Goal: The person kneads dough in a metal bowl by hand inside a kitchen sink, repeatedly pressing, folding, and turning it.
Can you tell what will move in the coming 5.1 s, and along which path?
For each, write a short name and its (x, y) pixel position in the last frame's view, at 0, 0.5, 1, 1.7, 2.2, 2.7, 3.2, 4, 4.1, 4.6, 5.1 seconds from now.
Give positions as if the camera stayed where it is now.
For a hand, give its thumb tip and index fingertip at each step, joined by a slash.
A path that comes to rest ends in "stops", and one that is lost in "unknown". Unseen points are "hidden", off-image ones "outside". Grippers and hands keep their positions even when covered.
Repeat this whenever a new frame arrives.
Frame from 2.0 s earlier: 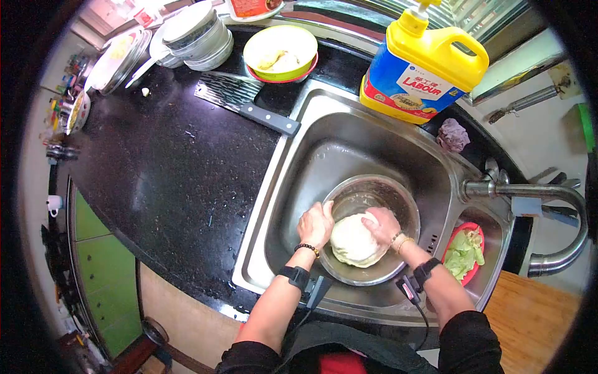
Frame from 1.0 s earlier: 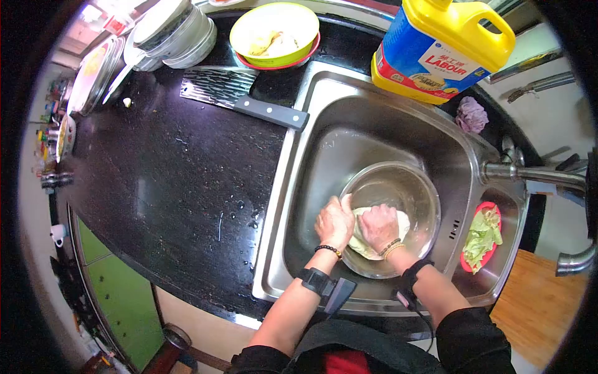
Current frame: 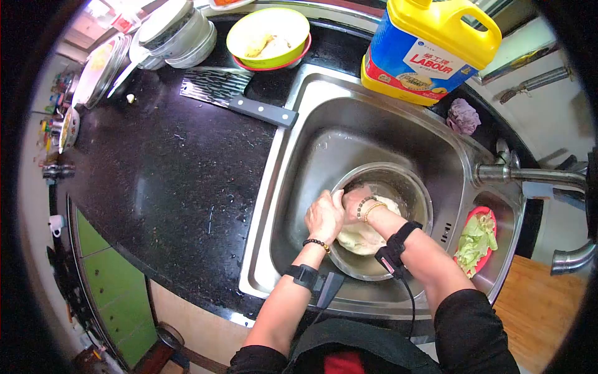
ball of white dough: (366, 229) (390, 237) (390, 239) (378, 228) (370, 236) (369, 235) (360, 246) (371, 232) stops
right hand: (345, 217)/(350, 207) (404, 244)/(398, 228) (391, 268)/(400, 250) (363, 241)/(363, 235) (366, 222)/(370, 220) (376, 224)/(396, 210) (363, 267)/(366, 251) (363, 247)/(363, 243) (362, 243)/(363, 241) (361, 237)/(363, 233) (344, 245)/(342, 217)

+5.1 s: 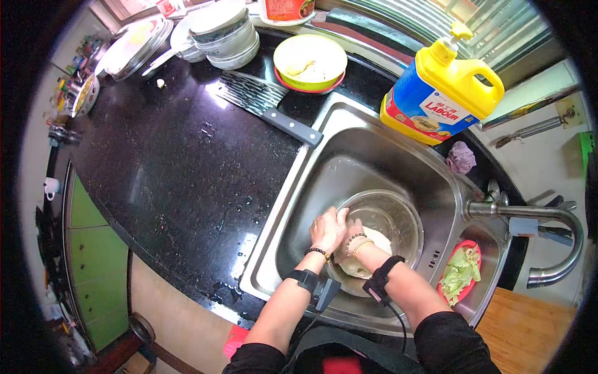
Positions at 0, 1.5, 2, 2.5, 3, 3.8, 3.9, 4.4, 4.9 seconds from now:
ball of white dough: (366, 251) (375, 261) (374, 255) (371, 249) (378, 254) (384, 249) (386, 253) (380, 252) (381, 238)
right hand: (339, 261)/(340, 236) (382, 281)/(383, 277) (375, 269)/(373, 268) (370, 255)/(371, 251) (351, 265)/(357, 238) (386, 261)/(403, 240) (390, 277)/(404, 256) (382, 273)/(386, 263) (379, 247)/(381, 246)

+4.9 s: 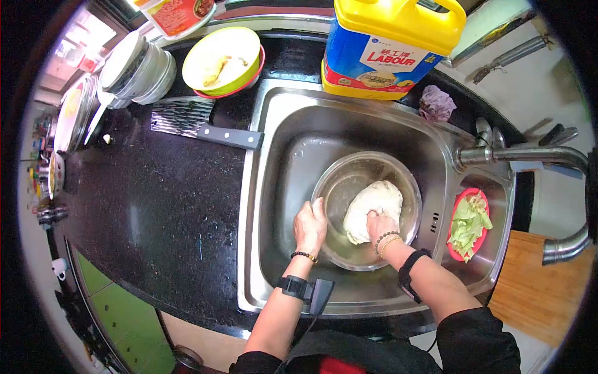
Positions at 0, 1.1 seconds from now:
right hand: (373, 222)/(375, 220) (363, 204)/(384, 187)

